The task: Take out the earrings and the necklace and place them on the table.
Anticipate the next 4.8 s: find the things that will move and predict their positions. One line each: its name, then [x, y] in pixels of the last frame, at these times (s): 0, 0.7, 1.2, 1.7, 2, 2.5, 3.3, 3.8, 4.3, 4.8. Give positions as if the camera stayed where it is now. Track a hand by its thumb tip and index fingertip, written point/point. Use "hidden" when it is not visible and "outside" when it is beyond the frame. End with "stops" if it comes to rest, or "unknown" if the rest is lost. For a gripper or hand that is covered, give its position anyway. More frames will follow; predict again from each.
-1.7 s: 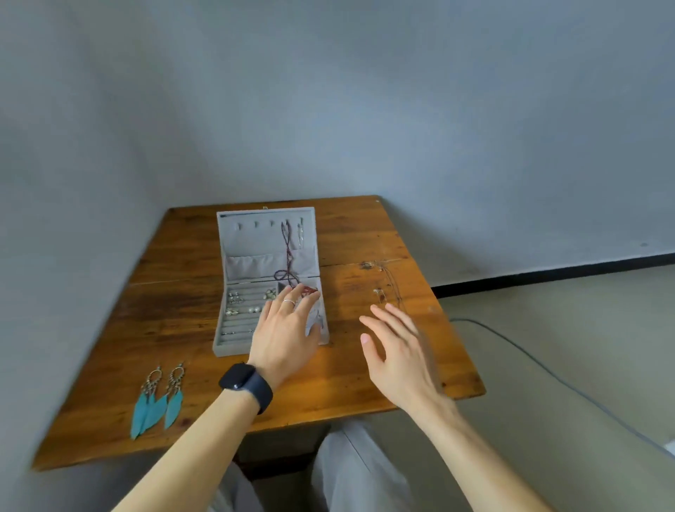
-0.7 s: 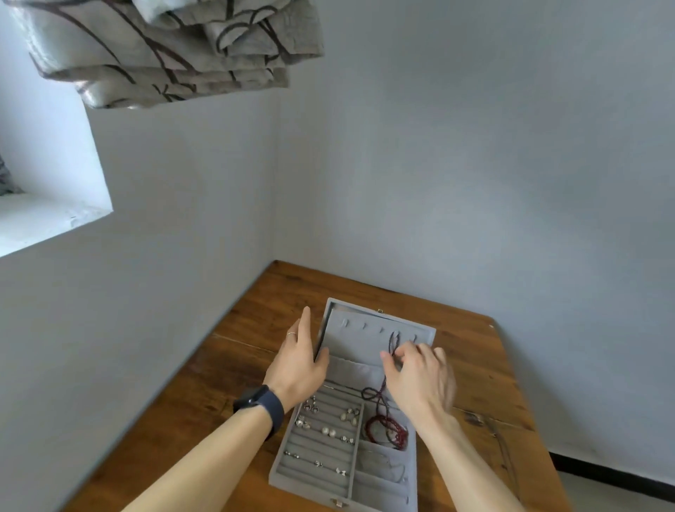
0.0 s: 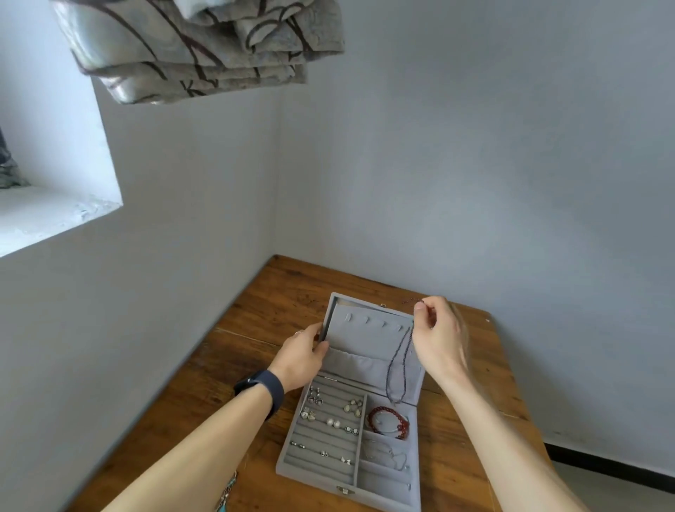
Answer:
dark red cord necklace: [399, 364] outside outside outside outside outside outside outside outside outside
left hand: [326, 340]/[321, 319] [462, 390]/[458, 388] [391, 452]/[384, 477] [361, 446]/[353, 469] [388, 472]/[393, 497] [499, 451]/[484, 455] [534, 461]/[529, 461] [527, 452]/[526, 454] [524, 449]/[529, 461] [503, 495]/[505, 465]
right hand: [421, 306]/[418, 309] [460, 382]/[453, 403] outside outside outside outside outside outside outside outside

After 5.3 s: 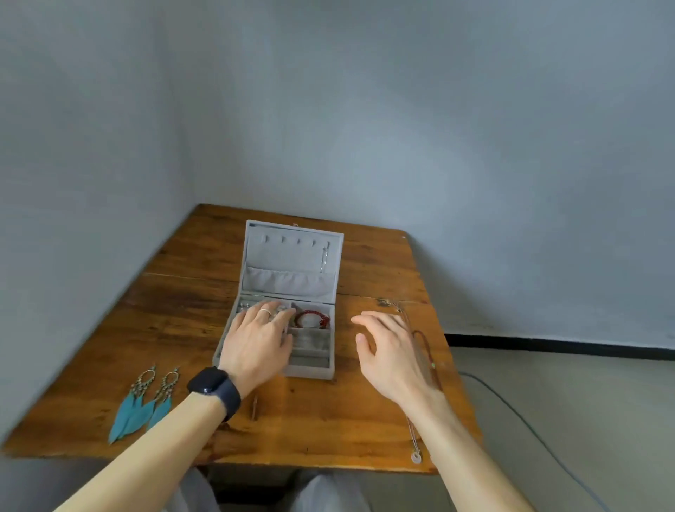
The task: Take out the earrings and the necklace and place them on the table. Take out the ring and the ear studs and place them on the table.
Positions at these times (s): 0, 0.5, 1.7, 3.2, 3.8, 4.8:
thin silver pendant necklace: [325, 257] [325, 257] [326, 257] [333, 279] [316, 380] [334, 404]
left hand: [288, 332]/[293, 302] [259, 315]/[242, 284] [261, 321]/[245, 289] [287, 294]/[283, 255] [318, 341]/[319, 350] [320, 359]/[301, 379]
right hand: [362, 334]/[355, 317] [325, 268]/[330, 261] [335, 246]/[335, 243] [340, 260]/[340, 262] [326, 344]/[325, 353] [351, 400]/[343, 403]

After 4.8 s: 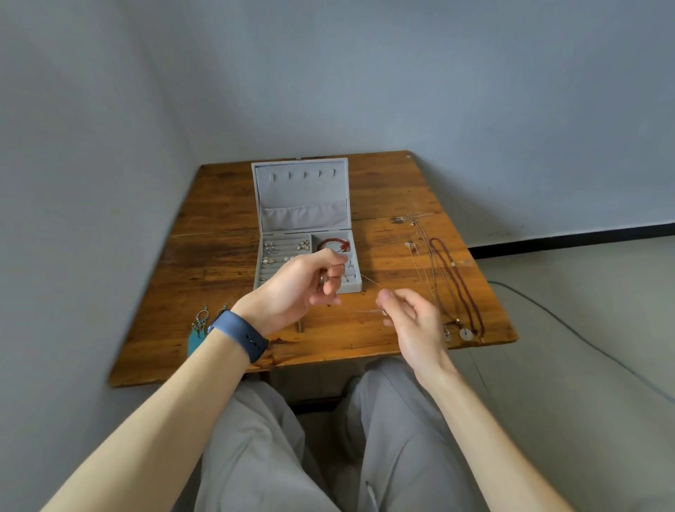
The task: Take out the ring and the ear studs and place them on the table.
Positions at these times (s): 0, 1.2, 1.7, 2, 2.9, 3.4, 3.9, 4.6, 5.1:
thin silver pendant necklace: [367, 296] [358, 310] [424, 297] [463, 317] [479, 309] [479, 305] [477, 305] [479, 287] [479, 287]
left hand: [347, 259]/[334, 276] [350, 248]/[352, 260] [413, 252]/[411, 262] [457, 276]/[441, 287] [473, 258]/[473, 257] [470, 256]/[472, 258] [461, 250]/[466, 252] [460, 238]/[466, 236] [385, 291]/[384, 259]
right hand: [382, 293]/[375, 297] [376, 323]/[369, 323] [457, 339]/[452, 324] [502, 343]/[499, 332] [517, 331]/[506, 326] [514, 333]/[511, 320] [511, 330]/[511, 320] [500, 326]/[506, 310] [441, 307]/[434, 288]

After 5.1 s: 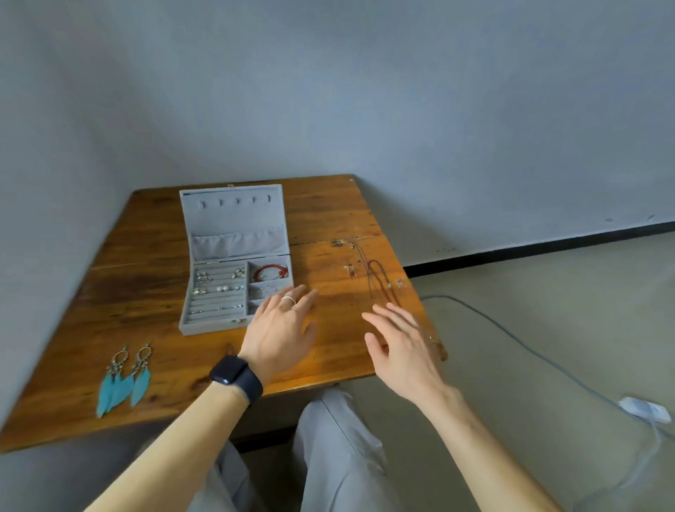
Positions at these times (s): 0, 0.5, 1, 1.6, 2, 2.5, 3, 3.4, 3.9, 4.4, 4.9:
silver drop earring: [199, 276] [199, 276] hidden hidden hidden hidden [191, 363] [200, 381] [200, 360] [206, 349] [204, 348]
silver drop earring: [206, 276] [206, 276] hidden hidden hidden [276, 275] [236, 363] [208, 379] [209, 359] [213, 349] [213, 345]
left hand: [315, 319]/[315, 286] [235, 341]/[227, 306] [192, 289]/[196, 268] [189, 273]/[194, 272] [196, 267]/[195, 270] [197, 260]/[197, 263] [190, 346]/[189, 350] [196, 365]/[196, 366] [200, 342]/[198, 346] [204, 333]/[202, 335] [182, 325]/[186, 321]
right hand: [370, 333]/[364, 313] [278, 336]/[273, 315] [216, 281]/[213, 269] [209, 270]/[210, 267] [233, 255]/[235, 258] [279, 276]/[271, 266] [237, 355]/[236, 349] [211, 369]/[205, 366] [206, 349]/[207, 343] [209, 337]/[214, 329] [225, 334]/[223, 320]

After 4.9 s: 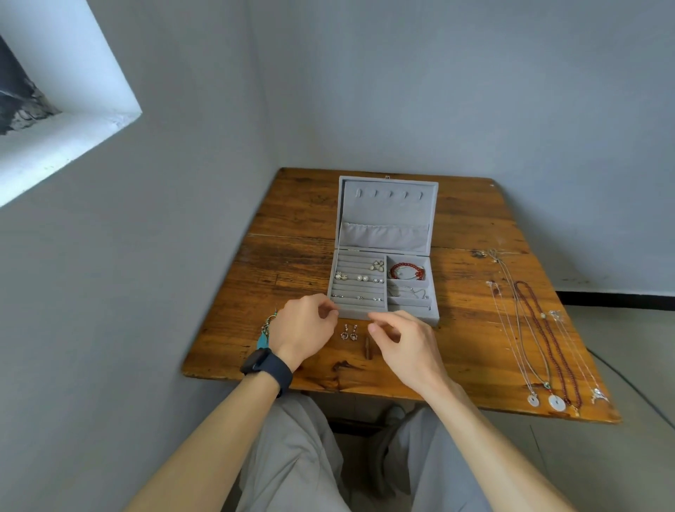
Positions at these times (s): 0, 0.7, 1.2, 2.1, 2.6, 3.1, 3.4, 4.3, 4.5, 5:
pearl and gold earring: [381, 266] hidden hidden [406, 260] [407, 347] [405, 372] hidden hidden hidden [383, 338]
left hand: [334, 307]/[336, 303] [349, 253]/[355, 240] [370, 250]/[371, 249] [372, 250]/[373, 252] [372, 333]/[374, 332] [381, 355]/[382, 350] [377, 343]/[376, 340] [376, 322]/[370, 317] [376, 320]/[367, 315] [335, 291]/[333, 283]
right hand: [373, 326]/[370, 311] [381, 259]/[376, 248] [384, 256]/[377, 252] [418, 262]/[412, 260] [414, 349]/[408, 337] [414, 366]/[403, 361] [400, 354]/[392, 350] [386, 327]/[383, 321] [391, 328]/[386, 318] [377, 286]/[372, 277]

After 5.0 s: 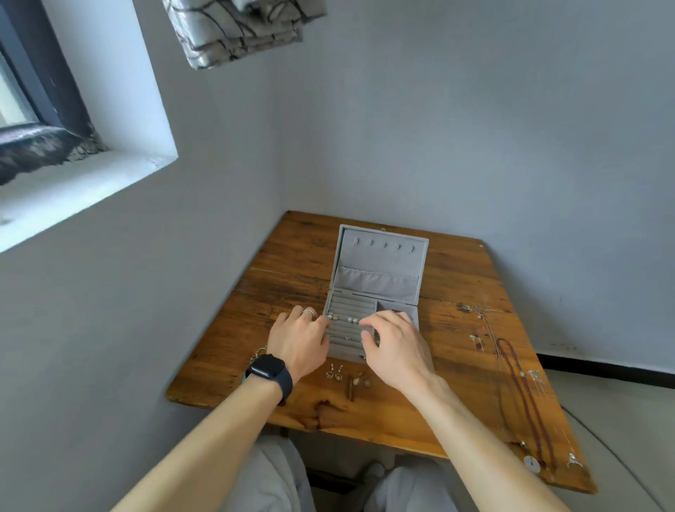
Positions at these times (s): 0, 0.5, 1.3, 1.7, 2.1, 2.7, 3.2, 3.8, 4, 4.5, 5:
round pearl earring: [330, 316] [330, 316] [332, 314] [333, 314] [373, 364] hidden hidden hidden [393, 385] stops
round pearl earring: [335, 317] [335, 317] [350, 311] [358, 308] [397, 380] [411, 397] [402, 386] stops
left hand: [325, 329]/[324, 322] [323, 307]/[327, 298] [326, 308]/[331, 304] [335, 313]/[330, 310] [377, 366]/[374, 360] [398, 379]/[398, 372] [395, 377]/[398, 368] [394, 378]/[401, 368] [393, 377]/[400, 366] [332, 326]/[337, 313] [338, 319]/[340, 306]
right hand: [364, 328]/[361, 319] [343, 312]/[342, 304] [335, 313]/[335, 310] [357, 305]/[362, 306] [399, 380]/[397, 372] [417, 391]/[414, 387] [409, 384]/[410, 380] [409, 387]/[411, 384] [408, 389]/[411, 381] [419, 375]/[416, 362] [377, 326]/[375, 317]

